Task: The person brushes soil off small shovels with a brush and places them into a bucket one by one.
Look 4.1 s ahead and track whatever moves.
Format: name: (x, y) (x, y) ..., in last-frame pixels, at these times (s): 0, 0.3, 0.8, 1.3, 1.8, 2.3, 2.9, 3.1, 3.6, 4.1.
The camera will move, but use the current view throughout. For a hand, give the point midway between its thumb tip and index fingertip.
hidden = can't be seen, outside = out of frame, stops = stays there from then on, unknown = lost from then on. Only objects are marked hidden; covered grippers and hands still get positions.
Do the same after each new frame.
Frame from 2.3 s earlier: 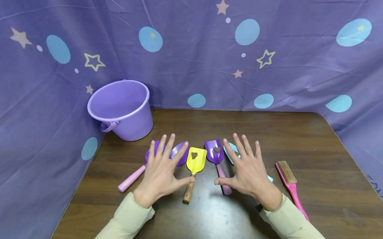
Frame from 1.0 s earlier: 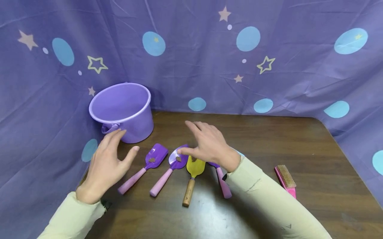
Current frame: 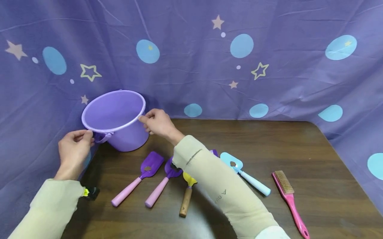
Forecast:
purple plastic bucket: (117, 120) (118, 120) (119, 120) (119, 120) (124, 119) (132, 120) (139, 120) (141, 120) (148, 119) (155, 119)
left hand: (85, 131) (85, 129) (90, 126) (92, 125) (97, 126) (105, 126) (113, 125) (115, 125) (122, 124) (129, 124)
right hand: (136, 119) (136, 117) (134, 118) (132, 119) (137, 120) (145, 120) (153, 122) (156, 122) (163, 121) (169, 121)

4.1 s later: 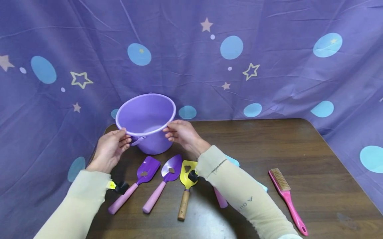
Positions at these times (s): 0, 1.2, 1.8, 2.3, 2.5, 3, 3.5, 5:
purple plastic bucket: (148, 123) (163, 122) (169, 123) (175, 122) (177, 122) (182, 123) (188, 122) (195, 122)
left hand: (122, 130) (141, 129) (146, 129) (153, 129) (155, 129) (161, 128) (166, 129) (175, 131)
right hand: (162, 125) (179, 125) (186, 124) (192, 124) (194, 124) (200, 125) (206, 124) (213, 126)

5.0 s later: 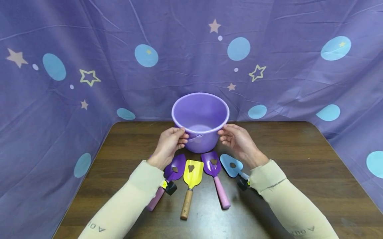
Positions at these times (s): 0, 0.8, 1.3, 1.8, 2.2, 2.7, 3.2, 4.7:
purple square shovel with pink handle: (150, 172) (150, 172) (150, 172) (150, 172) (150, 172) (150, 172) (150, 172) (140, 181)
pink scrub brush: (286, 186) (286, 186) (286, 186) (286, 186) (286, 186) (286, 186) (286, 186) (289, 199)
left hand: (181, 131) (171, 147) (163, 157) (150, 166) (140, 173) (132, 182) (129, 186) (132, 193)
right hand: (218, 127) (220, 141) (228, 150) (241, 158) (254, 166) (272, 174) (283, 180) (283, 205)

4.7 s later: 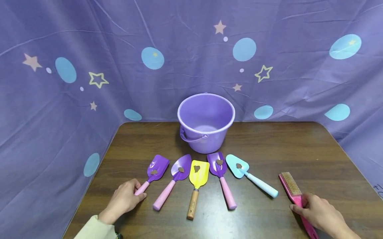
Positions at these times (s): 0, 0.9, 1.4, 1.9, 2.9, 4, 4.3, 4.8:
pink scrub brush: (297, 200) (295, 192) (281, 184) (260, 181) (215, 168) (175, 164) (167, 170) (165, 175)
right hand: (290, 207) (290, 197) (277, 190) (257, 187) (218, 174) (173, 166) (165, 171) (163, 176)

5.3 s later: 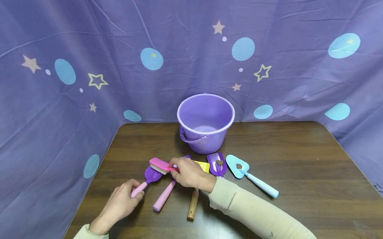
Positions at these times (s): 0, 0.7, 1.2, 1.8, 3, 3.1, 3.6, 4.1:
purple square shovel with pink handle: (147, 183) (146, 184) (147, 181) (148, 182) (146, 177) stops
pink scrub brush: (169, 168) (170, 156) (166, 175) (176, 161) (180, 156) stops
right hand: (166, 169) (168, 160) (163, 176) (174, 164) (178, 157) stops

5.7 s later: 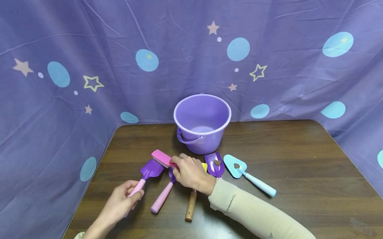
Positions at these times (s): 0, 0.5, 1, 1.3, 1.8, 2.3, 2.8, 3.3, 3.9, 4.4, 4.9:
purple square shovel with pink handle: (144, 179) (144, 178) (145, 179) (144, 179) (143, 179) (137, 174) (137, 171) (140, 164) (143, 147) (154, 129) (177, 118)
pink scrub brush: (171, 162) (169, 155) (161, 170) (167, 165) (173, 159) (176, 158) (186, 166) (203, 169) (217, 172) (231, 172) (239, 172)
left hand: (139, 189) (139, 188) (140, 189) (139, 189) (138, 189) (131, 184) (129, 177) (132, 169) (134, 152) (144, 134) (164, 122)
right hand: (168, 166) (167, 158) (160, 173) (166, 169) (170, 161) (174, 158) (186, 167) (202, 171) (217, 175) (232, 175) (240, 178)

